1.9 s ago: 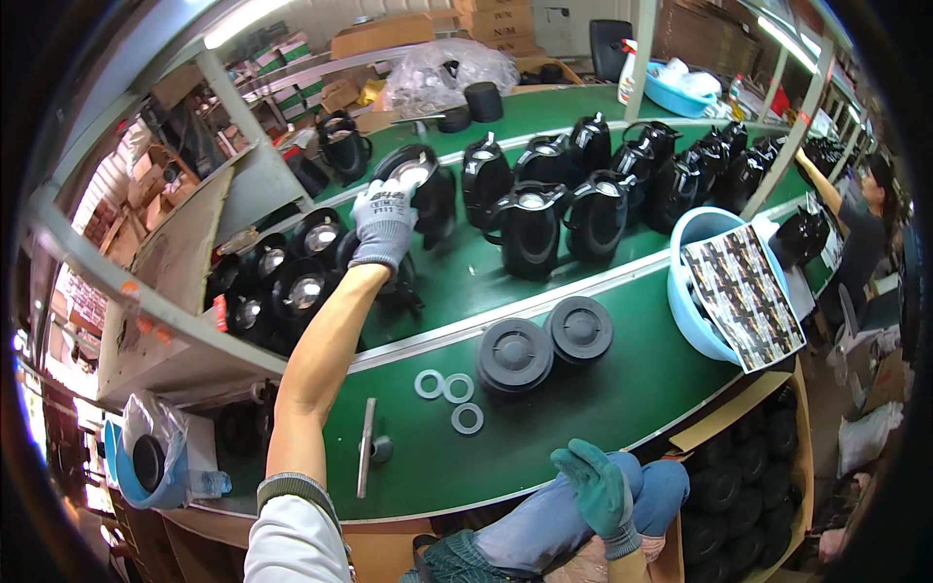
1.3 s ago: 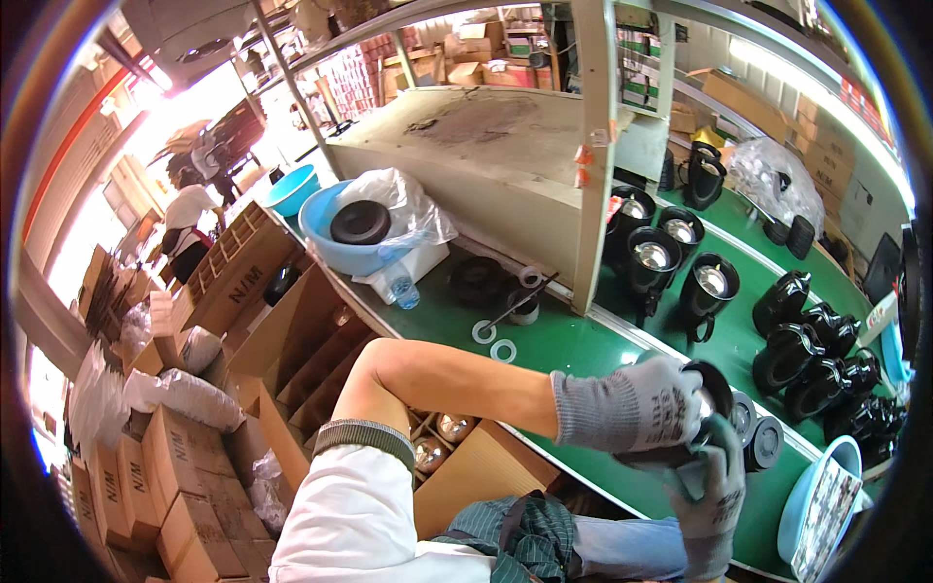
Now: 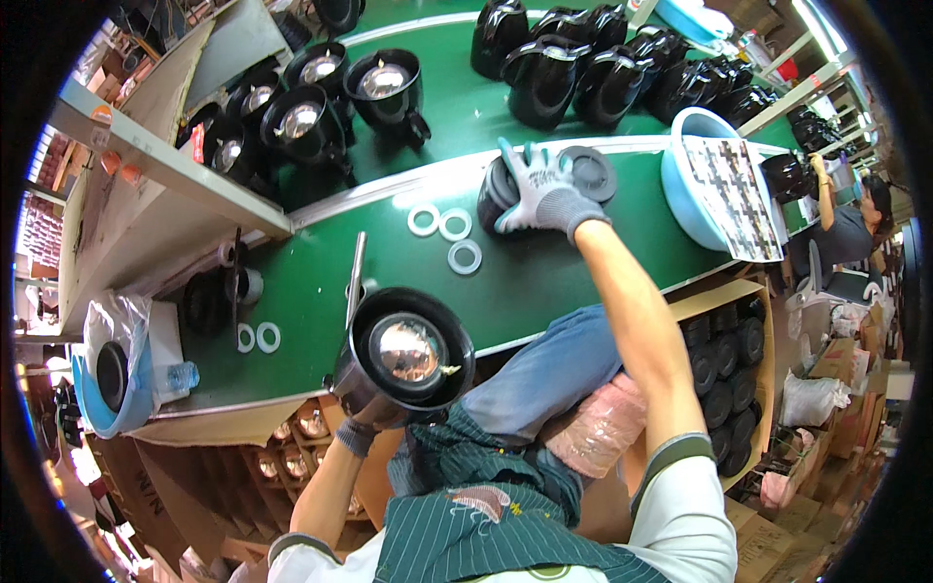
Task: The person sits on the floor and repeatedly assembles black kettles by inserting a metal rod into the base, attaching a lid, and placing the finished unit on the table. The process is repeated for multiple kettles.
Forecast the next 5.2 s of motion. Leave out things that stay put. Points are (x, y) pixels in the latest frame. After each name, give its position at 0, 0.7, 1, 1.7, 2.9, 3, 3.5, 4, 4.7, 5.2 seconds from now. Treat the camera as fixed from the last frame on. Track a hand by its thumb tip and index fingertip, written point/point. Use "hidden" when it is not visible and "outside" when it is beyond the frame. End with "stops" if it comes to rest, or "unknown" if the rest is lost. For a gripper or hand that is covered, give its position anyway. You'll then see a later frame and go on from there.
black kettle: (401, 357) (429, 394) (425, 391) (437, 369) (444, 406) (439, 422) (465, 405) (443, 408) (536, 425) (619, 454)
round black base lid: (513, 179) (504, 397) (522, 396) (529, 358) (542, 392) (543, 399) (575, 365) (575, 453) (640, 425) (642, 444)
left hand: (409, 382)/(416, 356) (424, 382)/(450, 359) (407, 379)/(430, 357) (374, 348)/(383, 328) (349, 355)/(383, 351) (366, 379)/(389, 364) (373, 373)/(393, 362) (378, 371)/(372, 334) (432, 366)/(429, 333) (491, 421)/(534, 400)
right hand: (504, 228)/(507, 143) (493, 479)/(477, 351) (504, 476)/(507, 335) (504, 389)/(516, 296) (562, 395)/(513, 354) (573, 398)/(517, 342) (576, 378)/(526, 345) (548, 506)/(589, 404) (630, 438)/(646, 360) (599, 466)/(639, 410)

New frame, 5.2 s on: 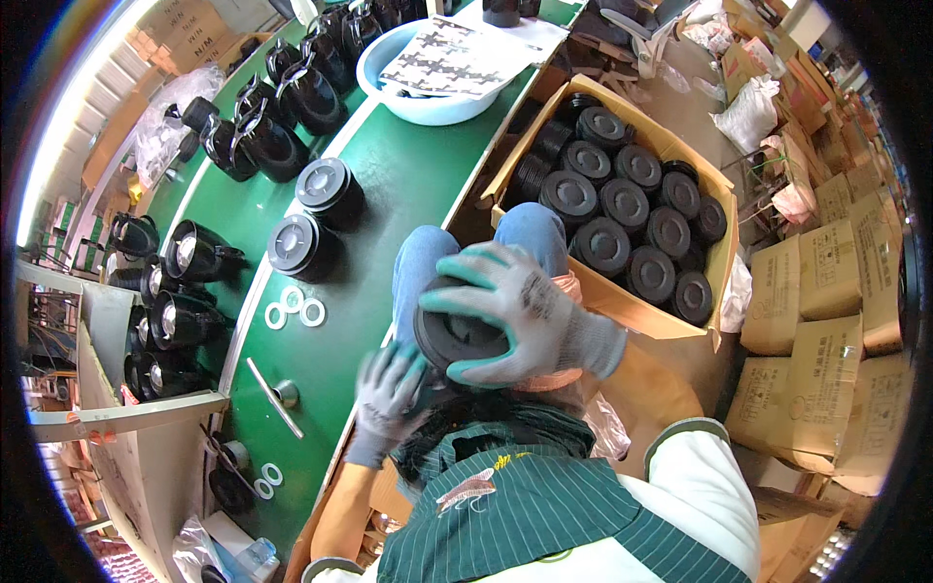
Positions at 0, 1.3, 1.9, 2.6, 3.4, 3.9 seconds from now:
black kettle: (445, 350) (464, 365) (464, 365) (454, 389) (150, 192) (203, 189)
round black base lid: (464, 324) (464, 344) (464, 344) (441, 369) hidden hidden
metal T-handle socket wrench: (277, 396) (454, 322) (455, 339) (273, 374) (265, 378) (265, 378)
left hand: (425, 401)/(423, 359) (509, 357)/(452, 303) (430, 354)/(394, 290) (289, 384)/(271, 380) (174, 232)/(143, 235) (193, 195)/(171, 182)
right hand: (459, 372)/(436, 299) (438, 266)/(419, 281) (485, 293)/(462, 305) (469, 404)/(456, 348) (441, 209)/(401, 228) (487, 219)/(441, 234)

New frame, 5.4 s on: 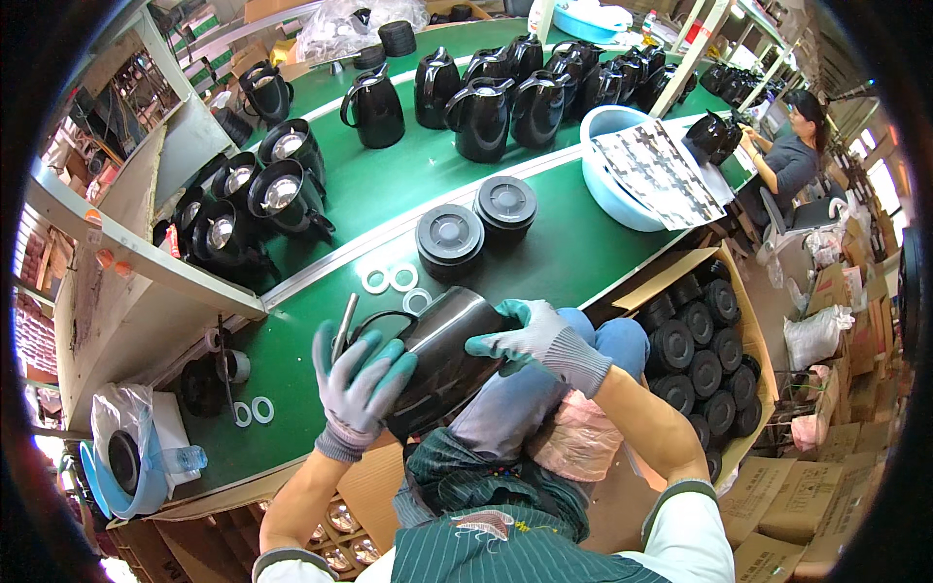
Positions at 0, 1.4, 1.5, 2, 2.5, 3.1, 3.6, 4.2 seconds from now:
black kettle: (434, 359) (436, 382) (438, 381) (463, 384) (483, 402) (465, 403) (465, 398) (597, 440)
round black base lid: (449, 233) (523, 357) (525, 356) (542, 352) (558, 374) (557, 389) (562, 390) (628, 409)
left hand: (393, 376)/(406, 356) (396, 389)/(393, 349) (392, 381)/(378, 337) (400, 373)/(384, 330) (434, 413)/(463, 404) (414, 383)/(420, 355) (415, 381)/(414, 352) (466, 416)/(481, 365)
right hand: (469, 346)/(488, 329) (501, 413)/(510, 310) (508, 411)/(512, 308) (549, 346)/(523, 306) (552, 366)/(537, 326) (564, 399)/(547, 338) (567, 433)/(576, 342) (616, 430)/(635, 375)

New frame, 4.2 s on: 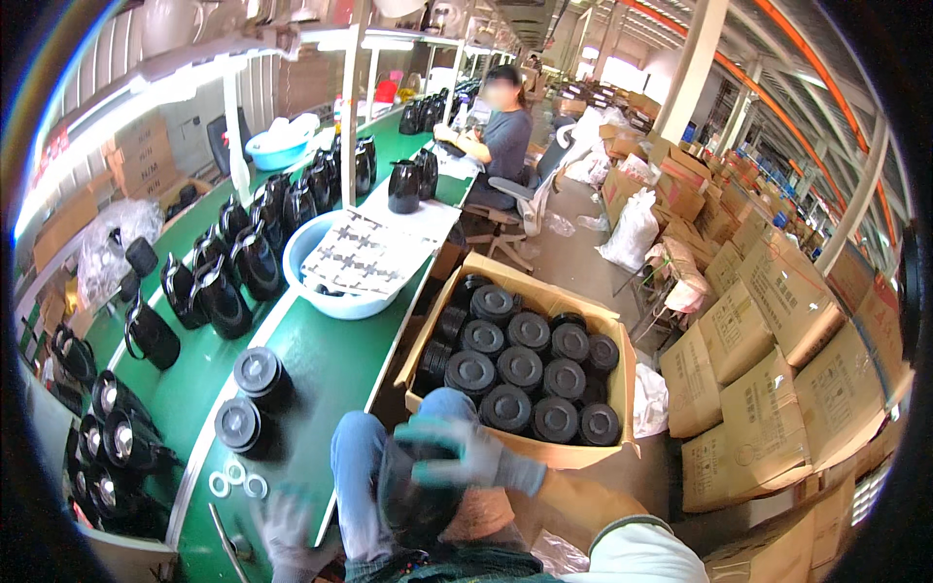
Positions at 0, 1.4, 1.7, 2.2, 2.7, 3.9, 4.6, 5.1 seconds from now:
black kettle: (417, 493) (404, 529) (404, 529) (404, 529) (404, 529) (404, 529) (330, 465) (183, 342)
round black base lid: (423, 455) (400, 518) (400, 518) (400, 518) (400, 518) (400, 518) (363, 408) hidden
metal T-handle socket wrench: (230, 545) (381, 474) (390, 491) (388, 497) (390, 493) (282, 519) (230, 543) (230, 543)
left hand: (336, 538)/(310, 496) (489, 518)/(414, 465) (389, 511)/(336, 466) (350, 473)/(342, 434) (418, 442)/(428, 434) (249, 516)/(256, 506) (338, 559)/(270, 529) (194, 356)/(171, 341)
right hand: (420, 477)/(401, 429) (346, 450)/(327, 454) (380, 446)/(362, 449) (445, 473)/(423, 500) outside/(446, 569) (436, 558)/(421, 475) (387, 426)/(370, 413) (320, 437)/(297, 458)

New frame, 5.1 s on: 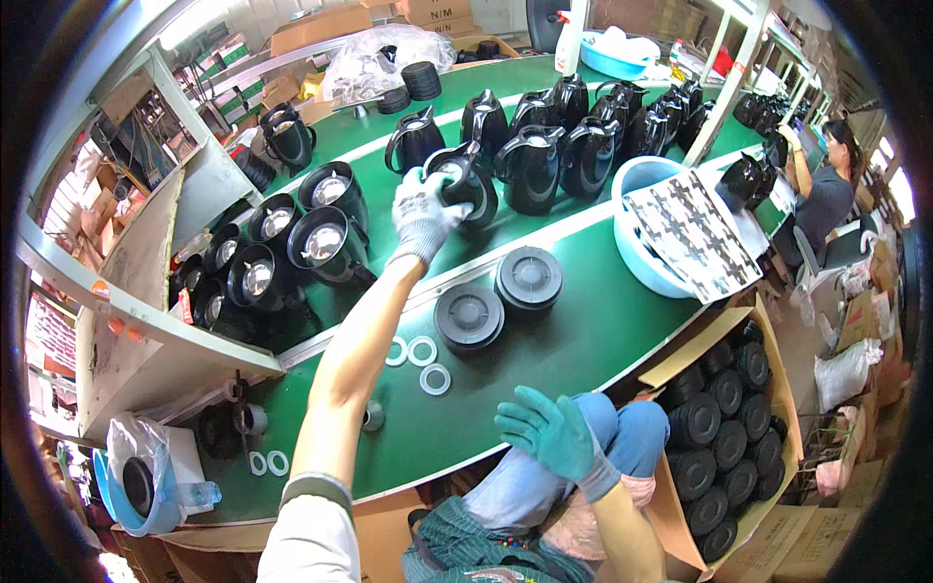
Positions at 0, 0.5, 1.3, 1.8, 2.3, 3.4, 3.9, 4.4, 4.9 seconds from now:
black kettle: (329, 245) (324, 249) (485, 452) (416, 478) (398, 472) (447, 501) (480, 485) (485, 492) (512, 524)
round black base lid: (468, 315) (468, 315) (468, 315) (468, 315) (463, 310) (514, 513) (546, 476) (560, 490) (599, 504)
left hand: (468, 211)/(446, 179) (327, 294)/(313, 262) (372, 477)/(356, 444) (416, 486)/(425, 470) (361, 458)/(397, 446) (415, 445)/(420, 415) (478, 432)/(476, 396) (457, 473)/(461, 441) (499, 509)/(518, 487)
right hand: (563, 396)/(517, 392) (543, 403)/(502, 392) (504, 509)/(520, 490) (460, 541)/(462, 519) (460, 354)/(439, 282) (482, 576)/(481, 515) (524, 505)/(560, 427) (532, 510)/(562, 444) (573, 549)/(609, 456)

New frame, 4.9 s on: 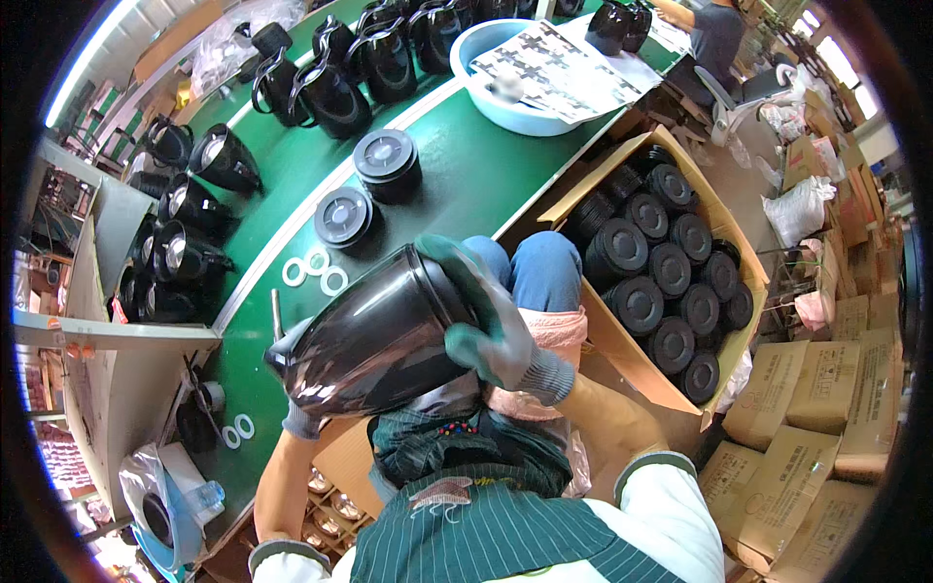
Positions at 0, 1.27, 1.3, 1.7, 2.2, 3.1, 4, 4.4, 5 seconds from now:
black kettle: (376, 338) (441, 344) (430, 357) (406, 362) (415, 361) (396, 378) (457, 371) (380, 394) (253, 173)
round black base lid: (448, 296) (526, 359) (517, 362) (499, 345) (509, 340) (515, 362) (607, 358) (495, 375) hidden
left hand: (374, 335)/(377, 305) (384, 283)/(386, 253) (372, 286)/(374, 256) (346, 357)/(341, 328) (358, 355)/(351, 323) (318, 363)/(321, 329) (348, 386)/(334, 304) (285, 357)/(308, 321) (253, 152)/(232, 134)
right hand: (436, 349)/(434, 243) (468, 395)/(483, 279) (464, 404)/(476, 288) (491, 350)/(481, 298) (506, 340)/(487, 289) (506, 341)/(487, 315) (523, 383)/(529, 356) (462, 387)/(458, 333) (460, 279)/(473, 219)

